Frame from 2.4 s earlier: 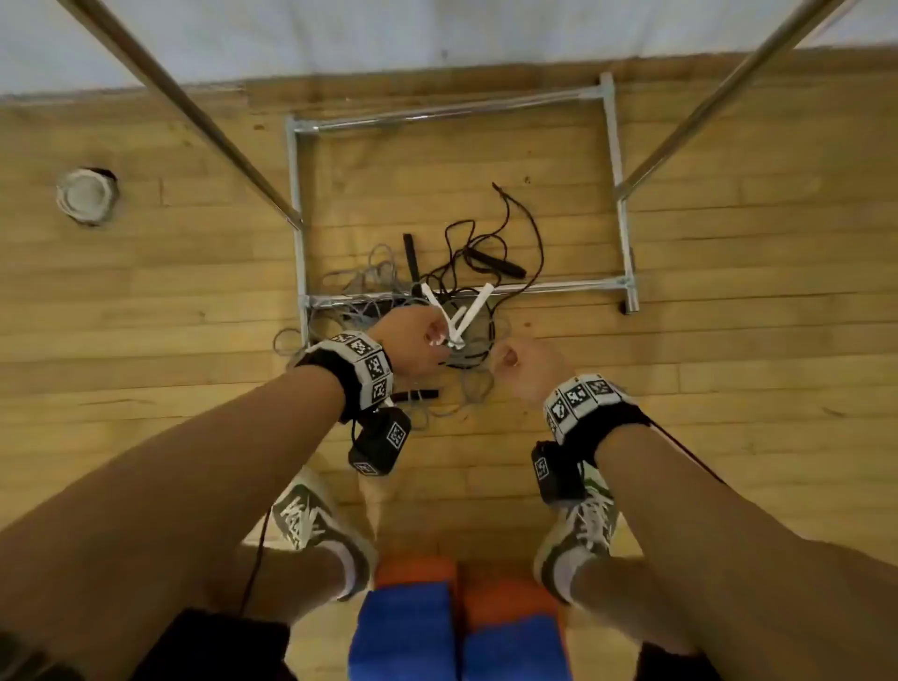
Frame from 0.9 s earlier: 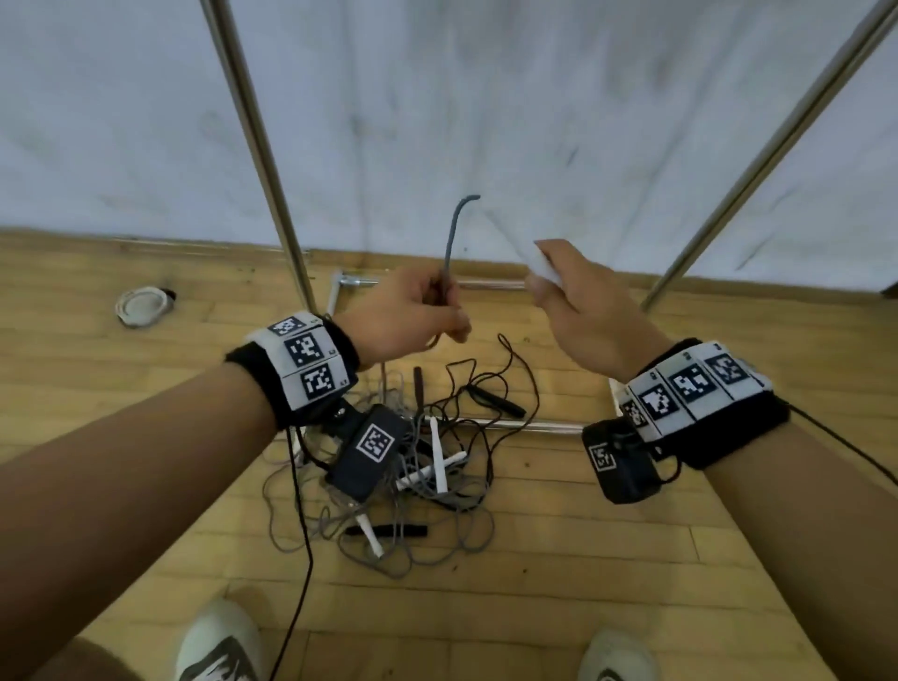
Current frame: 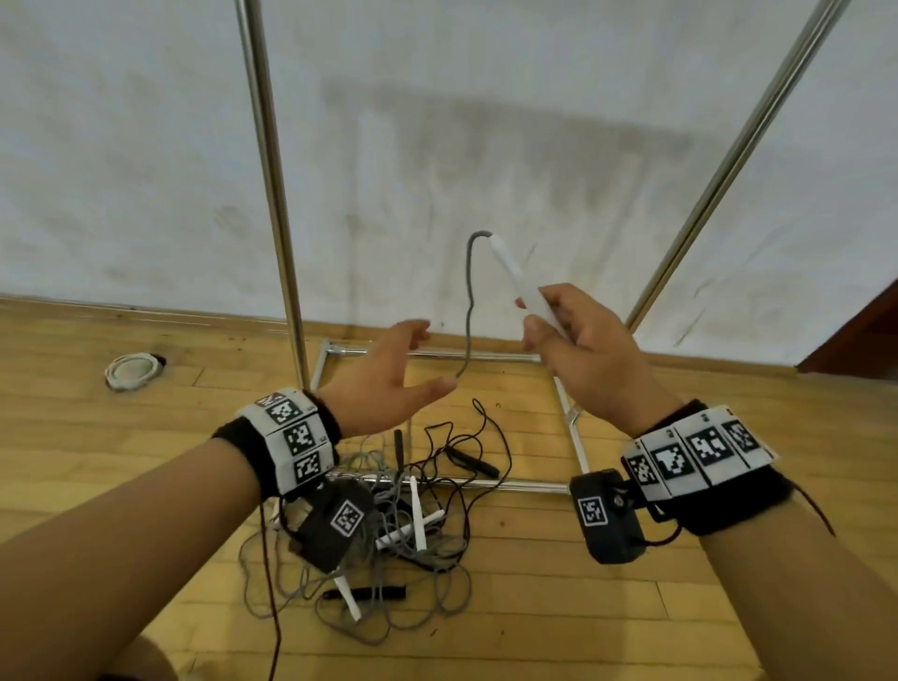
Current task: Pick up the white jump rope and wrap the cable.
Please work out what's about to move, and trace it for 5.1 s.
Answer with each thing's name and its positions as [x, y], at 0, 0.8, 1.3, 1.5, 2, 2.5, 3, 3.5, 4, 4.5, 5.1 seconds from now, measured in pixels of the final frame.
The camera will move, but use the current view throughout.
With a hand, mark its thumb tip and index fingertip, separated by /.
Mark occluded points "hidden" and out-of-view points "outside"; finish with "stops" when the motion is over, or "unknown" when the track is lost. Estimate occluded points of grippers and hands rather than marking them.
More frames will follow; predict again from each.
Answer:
white-handled jump rope with gray cable: [528, 288] [639, 269] [480, 356] [482, 344] [558, 327] [473, 368] [520, 331] [573, 339] [474, 365] [519, 316] [557, 343]
left hand: [455, 378]/[430, 322] [390, 392]/[380, 420] [451, 356]/[449, 384] [446, 363]/[438, 394] [381, 390]/[376, 415] [453, 406]/[434, 428] [409, 394]/[407, 416] [385, 392]/[388, 410] [449, 379]/[448, 404] [419, 415]/[420, 438] [414, 386]/[411, 403]
right hand: [527, 317]/[518, 303] [630, 285]/[625, 284] [464, 369]/[461, 365] [468, 363]/[475, 374] [540, 346]/[550, 366] [462, 386]/[464, 386] [502, 344]/[521, 366] [557, 352]/[561, 364] [462, 382]/[453, 377] [501, 332]/[510, 352] [545, 357]/[540, 356]

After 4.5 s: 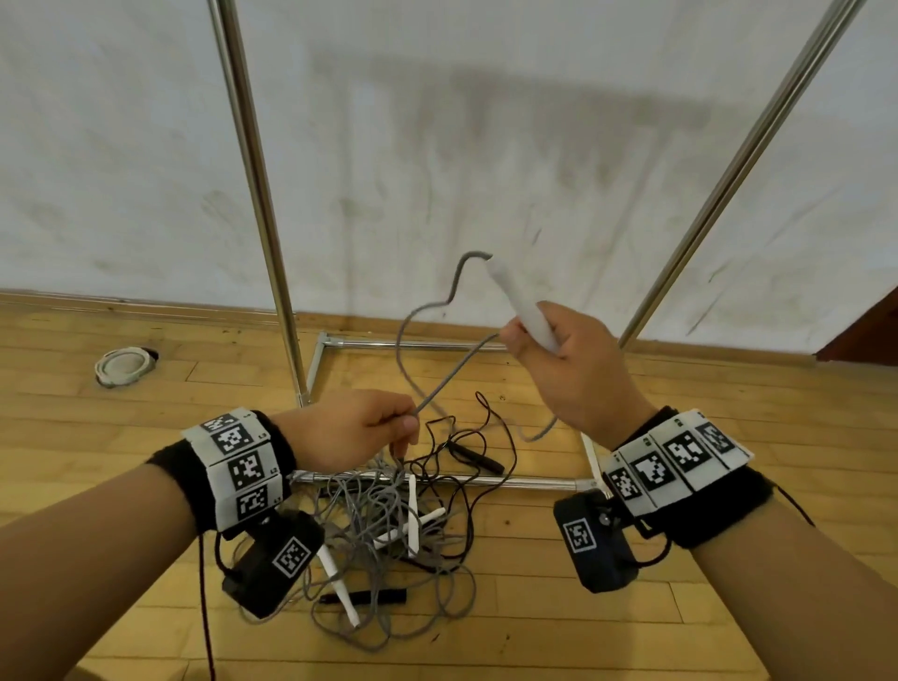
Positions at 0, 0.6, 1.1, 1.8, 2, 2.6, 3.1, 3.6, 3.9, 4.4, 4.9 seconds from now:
white-handled jump rope with gray cable: [525, 306] [567, 336] [481, 357] [579, 291] [580, 323] [500, 337] [564, 293] [461, 382] [473, 358] [557, 309] [493, 361]
left hand: [414, 417]/[415, 442] [409, 385]/[405, 403] [448, 384]/[439, 400] [398, 420]/[397, 447] [403, 393]/[402, 415] [431, 381]/[433, 409] [409, 415]/[408, 438] [439, 393]/[427, 416] [416, 427]/[412, 441] [379, 389]/[382, 414] [423, 395]/[426, 413]
right hand: [504, 325]/[515, 347] [553, 351]/[548, 350] [464, 373]/[460, 382] [553, 310]/[555, 330] [559, 344]/[559, 346] [474, 354]/[484, 376] [540, 313]/[541, 332] [446, 403]/[455, 417] [458, 377]/[480, 396] [539, 321]/[563, 354] [479, 380]/[472, 369]

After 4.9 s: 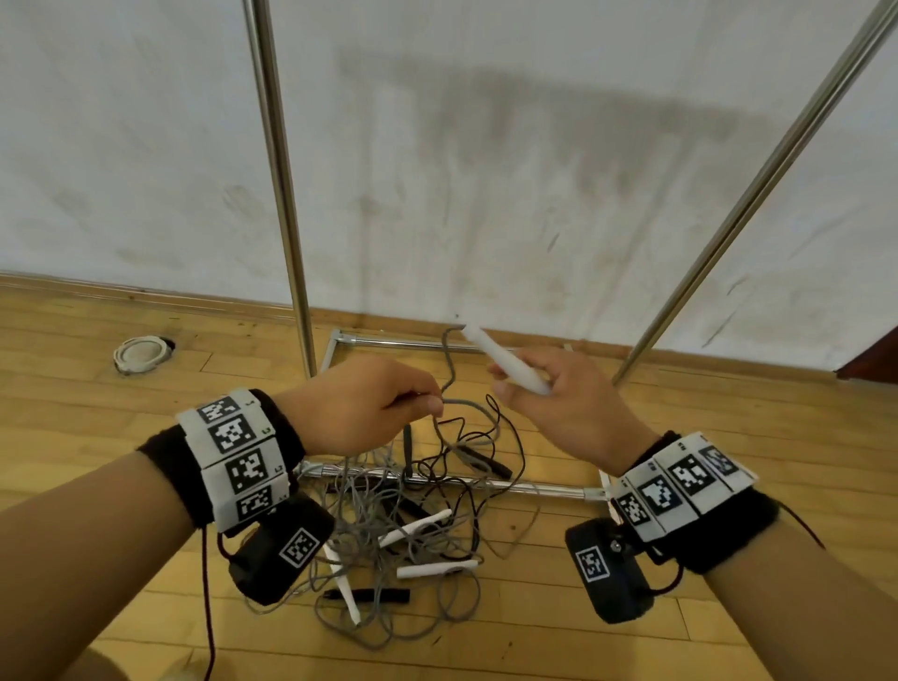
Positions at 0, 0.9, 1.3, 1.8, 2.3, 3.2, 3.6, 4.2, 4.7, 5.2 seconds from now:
white-handled jump rope with gray cable: [509, 364] [649, 269] [532, 336] [628, 287] [496, 368] [592, 296] [524, 348] [490, 349] [612, 282] [500, 355]
left hand: [438, 395]/[440, 413] [402, 424]/[400, 443] [474, 407]/[479, 407] [400, 402]/[390, 433] [449, 403]/[435, 423] [383, 398]/[376, 423] [433, 393]/[431, 415] [422, 392]/[413, 408] [369, 381]/[368, 402] [437, 375]/[432, 401]
right hand: [494, 383]/[488, 371] [606, 293]/[598, 310] [506, 360]/[509, 383] [592, 306]/[587, 319] [485, 392]/[478, 376] [560, 316]/[553, 330] [503, 369]/[493, 368] [467, 372]/[468, 397] [580, 303]/[572, 324] [481, 376]/[471, 370]

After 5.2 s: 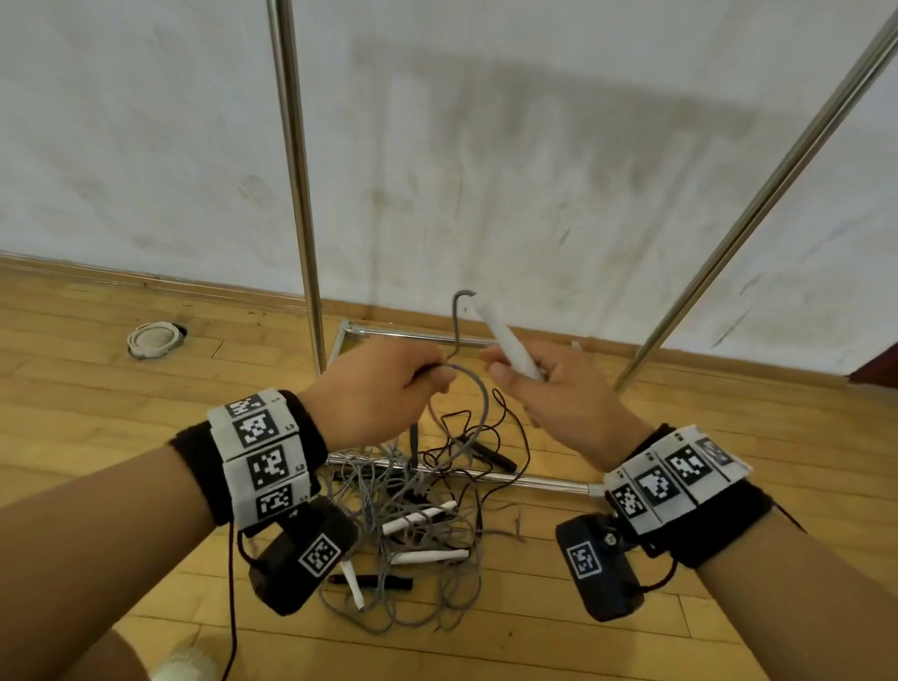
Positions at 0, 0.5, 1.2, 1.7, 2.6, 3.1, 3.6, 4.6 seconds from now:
white-handled jump rope with gray cable: [511, 344] [551, 302] [559, 333] [490, 350] [525, 355] [493, 352] [582, 300] [549, 299]
left hand: [448, 361]/[442, 387] [420, 402]/[413, 429] [434, 396]/[425, 424] [450, 375]/[434, 399] [431, 401]/[424, 426] [438, 394]/[431, 417] [401, 402]/[396, 426] [417, 430]/[417, 428]
right hand: [491, 364]/[482, 358] [523, 319]/[520, 341] [539, 341]/[531, 335] [473, 373]/[481, 389] [514, 373]/[519, 360] [471, 370]/[481, 383] [559, 316]/[560, 327] [523, 318]/[524, 338]

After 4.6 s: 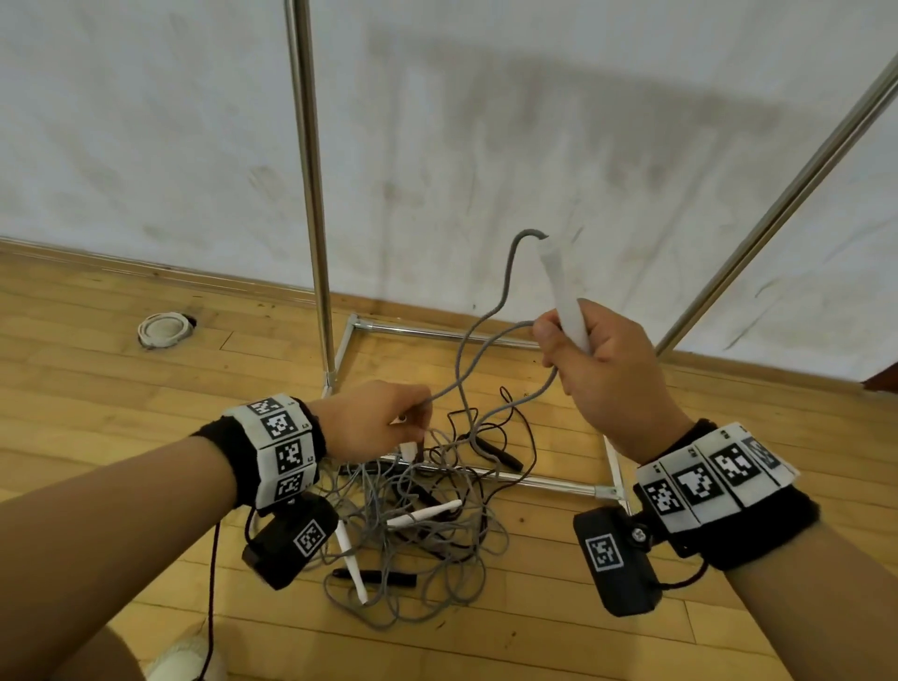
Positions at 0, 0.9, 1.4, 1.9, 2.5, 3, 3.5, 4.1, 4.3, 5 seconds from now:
white-handled jump rope with gray cable: [565, 299] [475, 428] [469, 428] [526, 317] [515, 321] [512, 318] [438, 279] [495, 312] [501, 306] [511, 340]
left hand: [426, 429]/[426, 427] [483, 385]/[459, 370] [492, 388]/[480, 367] [504, 372]/[499, 368] [500, 359]/[491, 375] [478, 361]/[479, 373] [416, 312]/[410, 333] [468, 364]/[477, 377] [483, 356]/[485, 386] [488, 380]/[473, 406]
right hand: [538, 319]/[539, 340] [466, 416]/[470, 408] [457, 433]/[447, 414] [520, 315]/[517, 309] [497, 330]/[495, 318] [533, 339]/[528, 335] [563, 335]/[558, 350] [478, 382]/[477, 369] [482, 385]/[474, 381] [501, 420]/[498, 433]

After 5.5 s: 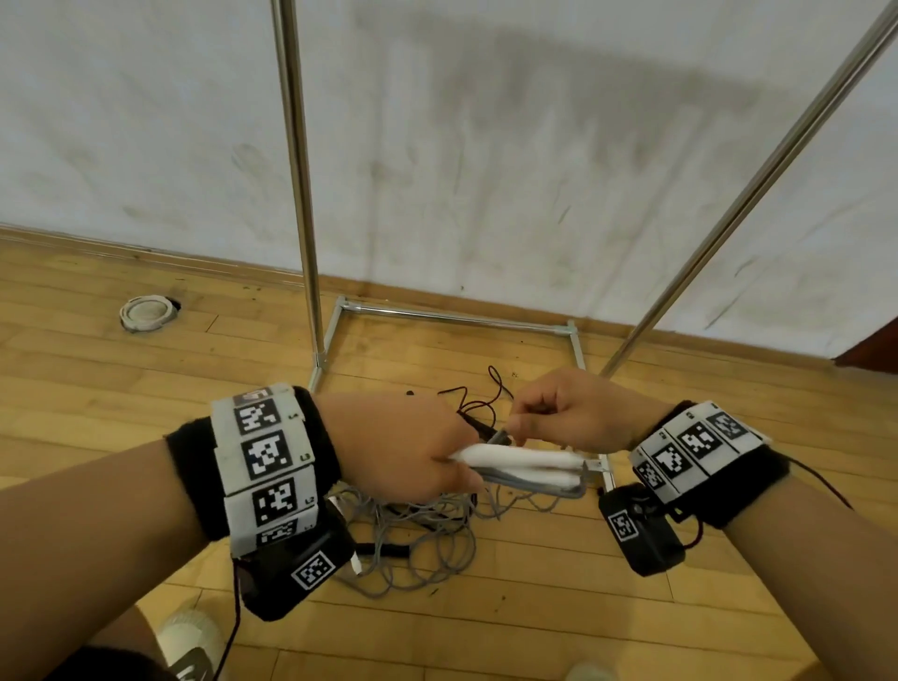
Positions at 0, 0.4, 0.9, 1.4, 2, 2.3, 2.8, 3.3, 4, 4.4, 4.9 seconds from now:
white-handled jump rope with gray cable: [516, 466] [466, 417] [466, 332] [503, 340] [529, 489] [516, 483] [503, 350] [514, 356] [504, 466] [474, 416] [475, 337]
left hand: [488, 479]/[445, 482] [458, 427]/[427, 441] [450, 354]/[428, 378] [478, 371]/[461, 389] [492, 503]/[458, 502] [477, 492]/[446, 497] [484, 372]/[463, 387] [488, 388]/[468, 402] [471, 479]/[439, 477] [452, 431]/[427, 436] [457, 359]/[432, 377]
right hand: [500, 418]/[510, 436] [447, 380]/[477, 412] [450, 370]/[458, 377] [488, 402]/[469, 414] [495, 454]/[520, 472] [501, 410]/[518, 457] [506, 393]/[494, 381] [495, 409]/[483, 416] [484, 424]/[511, 444] [484, 375]/[497, 413] [490, 378]/[479, 379]

